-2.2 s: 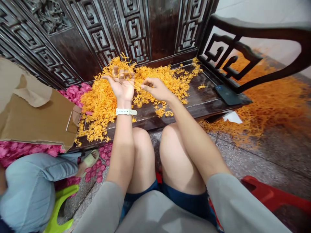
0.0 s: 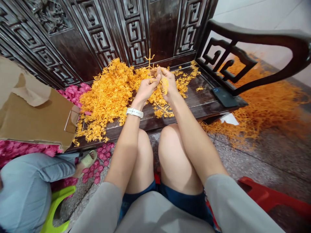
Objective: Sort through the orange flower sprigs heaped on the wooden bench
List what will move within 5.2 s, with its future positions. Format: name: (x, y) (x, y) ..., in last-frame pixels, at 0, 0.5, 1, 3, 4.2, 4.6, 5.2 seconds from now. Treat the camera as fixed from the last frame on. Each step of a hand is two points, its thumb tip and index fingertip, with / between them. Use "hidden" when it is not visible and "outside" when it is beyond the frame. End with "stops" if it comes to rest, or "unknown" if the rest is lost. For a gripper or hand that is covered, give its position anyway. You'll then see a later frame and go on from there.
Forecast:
orange flower sprig: (155, 78) (154, 81) (153, 84) (132, 79) (134, 80) (118, 84) (126, 78)
left hand: (163, 74)/(154, 86) (164, 80)/(154, 88) (155, 65)/(157, 76) (129, 68)/(132, 78) (144, 70)/(135, 77) (119, 75)/(116, 86) (133, 72)/(126, 81)
right hand: (151, 64)/(147, 71) (153, 66)/(151, 75) (160, 73)/(160, 79) (147, 82)/(155, 68) (141, 87)/(147, 90) (139, 93)/(141, 92) (136, 89)/(142, 92)

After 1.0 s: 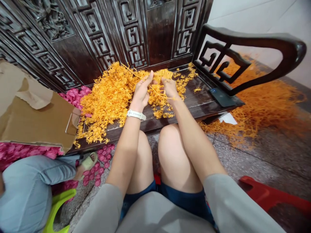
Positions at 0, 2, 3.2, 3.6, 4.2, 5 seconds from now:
orange flower sprig: (152, 85) (131, 81) (133, 83) (118, 86) (125, 81) (125, 82)
left hand: (153, 68)/(155, 78) (128, 70)/(131, 81) (142, 73)/(134, 80) (118, 78)/(116, 88) (132, 75)/(126, 83) (119, 76)/(126, 76)
right hand: (158, 75)/(158, 81) (146, 84)/(153, 70) (140, 89)/(145, 91) (138, 95)/(140, 94) (135, 91)/(141, 94) (144, 90)/(152, 73)

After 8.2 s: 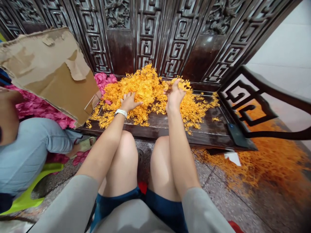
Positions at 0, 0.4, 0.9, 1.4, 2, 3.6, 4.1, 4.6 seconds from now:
orange flower sprig: (179, 85) (208, 66) (260, 45) (217, 74) (199, 88) (185, 95) (186, 99) (182, 97)
left hand: (144, 103)/(135, 92) (142, 104)/(133, 93) (143, 105)/(134, 94) (181, 84)/(178, 95) (180, 88)/(177, 95) (187, 93)/(180, 91) (190, 95)/(180, 102) (180, 87)/(177, 96)
right hand: (168, 73)/(161, 79) (225, 55)/(192, 62) outside/(259, 25) (246, 55)/(211, 68) (193, 91)/(190, 87) (194, 92)/(189, 92) (193, 90)/(189, 94) (190, 89)/(183, 96)

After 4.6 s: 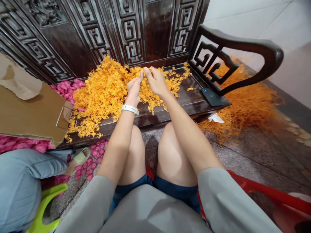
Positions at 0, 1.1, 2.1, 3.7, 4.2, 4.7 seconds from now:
orange flower sprig: (144, 78) hidden (136, 76) (154, 79) (149, 82) (129, 78)
right hand: (144, 67)/(145, 77) (156, 55)/(156, 59) (159, 65)/(154, 75) unknown

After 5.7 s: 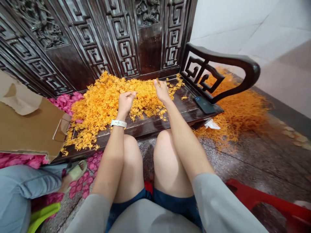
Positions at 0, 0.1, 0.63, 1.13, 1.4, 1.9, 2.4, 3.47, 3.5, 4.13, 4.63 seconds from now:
orange flower sprig: (135, 94) (138, 88) (150, 93) (155, 100) (154, 104) (137, 101) (140, 95) (136, 100) (136, 99) (130, 99) (124, 87)
left hand: (135, 93)/(134, 99) (140, 98)/(137, 104) (149, 102)/(150, 98) (152, 103)/(157, 102) (157, 101)/(155, 103) (141, 94)/(141, 97) (140, 91)/(140, 92) (136, 95)/(137, 96) (137, 95)/(138, 96) (130, 96)/(132, 97) (124, 85)/(128, 87)
right hand: (152, 79)/(153, 86) (147, 79)/(147, 87) (154, 83)/(154, 86) (165, 75)/(161, 87) (160, 74)/(159, 86) (171, 82)/(170, 89) (169, 73)/(157, 82) (160, 78)/(154, 88) (157, 79)/(153, 90) (164, 72)/(161, 82) (153, 84)/(152, 89)

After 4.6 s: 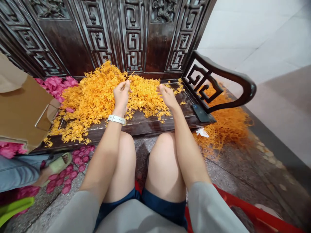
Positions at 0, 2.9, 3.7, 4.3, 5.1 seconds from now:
orange flower sprig: (128, 82) (140, 75) (131, 84) (135, 84) (139, 88)
left hand: (129, 79)/(132, 82) (136, 77)/(139, 85) (127, 77)/(133, 75) (136, 80)/(139, 76) (136, 75)/(136, 86)
right hand: (159, 83)/(155, 89) (139, 79)/(142, 89) (158, 78)/(156, 85) (163, 81)/(158, 86) (138, 94)/(144, 83)

